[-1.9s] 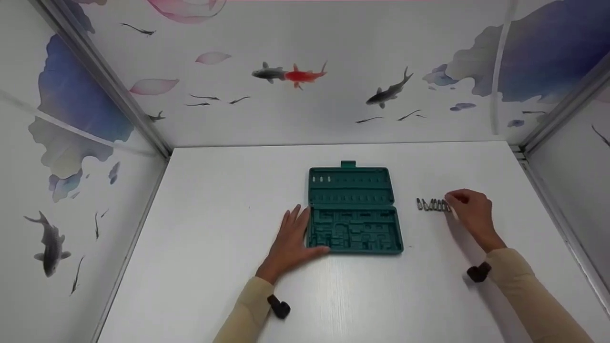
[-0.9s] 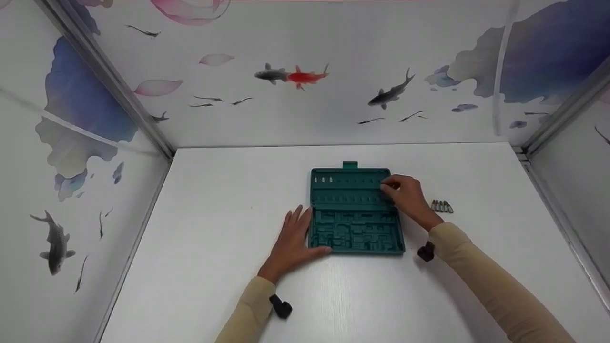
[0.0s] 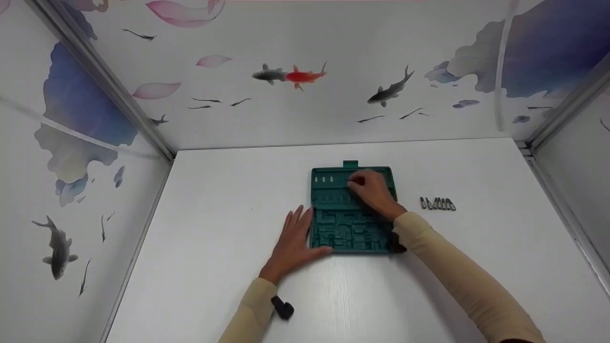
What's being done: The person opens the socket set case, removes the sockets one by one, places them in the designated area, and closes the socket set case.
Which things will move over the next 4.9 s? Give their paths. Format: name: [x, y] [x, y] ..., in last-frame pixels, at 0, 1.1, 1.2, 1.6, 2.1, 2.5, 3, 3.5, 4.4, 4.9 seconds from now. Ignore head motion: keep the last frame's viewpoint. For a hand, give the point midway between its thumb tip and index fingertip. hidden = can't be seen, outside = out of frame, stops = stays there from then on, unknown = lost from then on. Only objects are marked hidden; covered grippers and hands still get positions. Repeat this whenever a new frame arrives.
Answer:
small silver bit socket: [332, 179] [332, 179] [332, 179] [331, 178] [332, 174] [359, 174] [390, 187] [410, 200] [416, 203] [416, 203]
right hand: [353, 183] [336, 180] [336, 180] [336, 178] [337, 171] [364, 172] [395, 185] [414, 197] [419, 201] [421, 201]

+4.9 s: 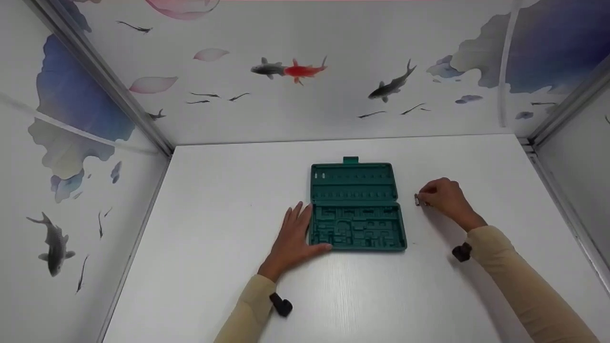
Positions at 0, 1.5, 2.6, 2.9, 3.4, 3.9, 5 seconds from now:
right hand: [421, 198] [421, 196] [359, 182] [341, 181] [328, 178] [328, 177] [329, 172]

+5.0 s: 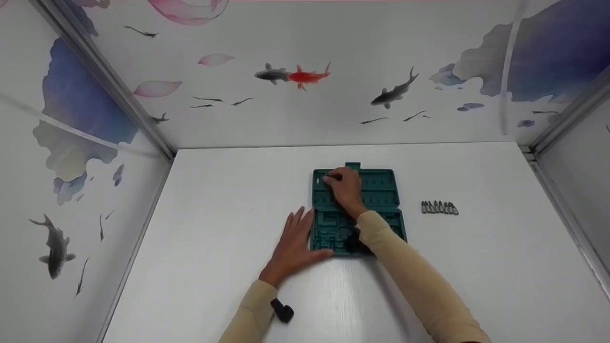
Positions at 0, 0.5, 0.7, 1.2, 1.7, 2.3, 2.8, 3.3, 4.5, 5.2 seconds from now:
small silver bit socket: [324, 179] [342, 179] [351, 179] [378, 186] [409, 191] [446, 200] [461, 205] [460, 207] hidden [458, 209]
right hand: [331, 177] [346, 179] [355, 179] [382, 187] [413, 192] [449, 199] [463, 203] [463, 207] [429, 200] [386, 192]

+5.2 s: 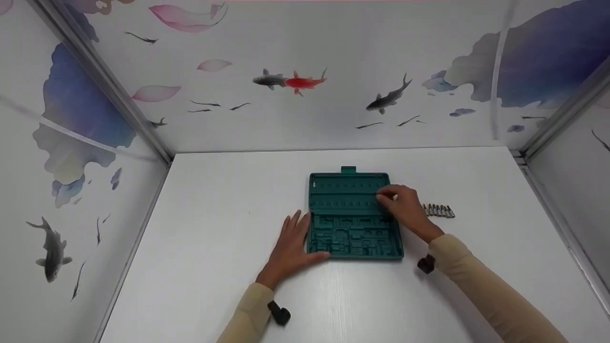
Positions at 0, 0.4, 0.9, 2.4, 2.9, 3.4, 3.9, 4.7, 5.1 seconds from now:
small silver bit socket: [315, 184] [315, 184] [315, 184] [315, 184] [315, 183] [313, 181] [313, 183] [349, 182] [372, 185]
right hand: [381, 196] [366, 193] [349, 191] [319, 183] [319, 183] [318, 182] [318, 182] [354, 183] [377, 185]

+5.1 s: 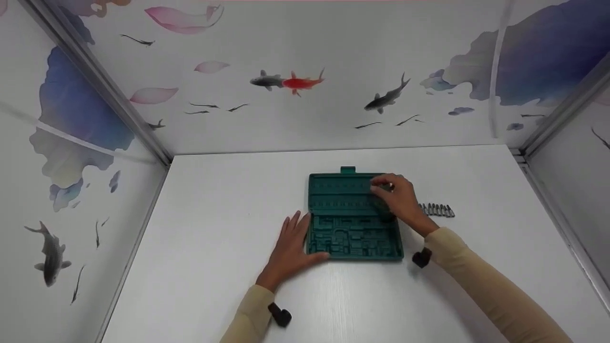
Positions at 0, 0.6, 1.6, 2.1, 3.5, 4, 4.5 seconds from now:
small silver bit socket: [371, 185] [410, 196] [453, 206] [457, 211] stops
right hand: [376, 185] [413, 198] [455, 205] [461, 211] [458, 200] [436, 194] [417, 190]

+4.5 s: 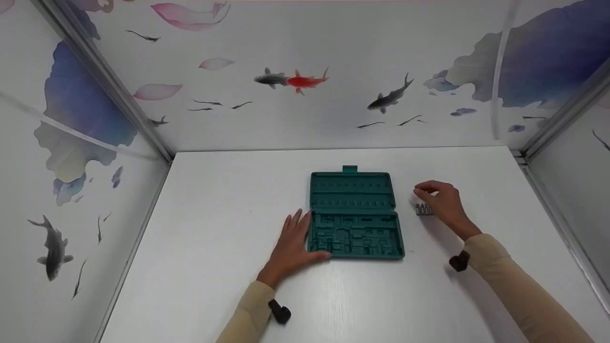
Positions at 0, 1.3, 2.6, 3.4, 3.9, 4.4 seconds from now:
green plastic socket set case: [355, 212] [355, 212] [355, 210] [357, 213] [357, 224] [357, 229]
right hand: [418, 190] [389, 179] [395, 169] [406, 179] [409, 198] [409, 217]

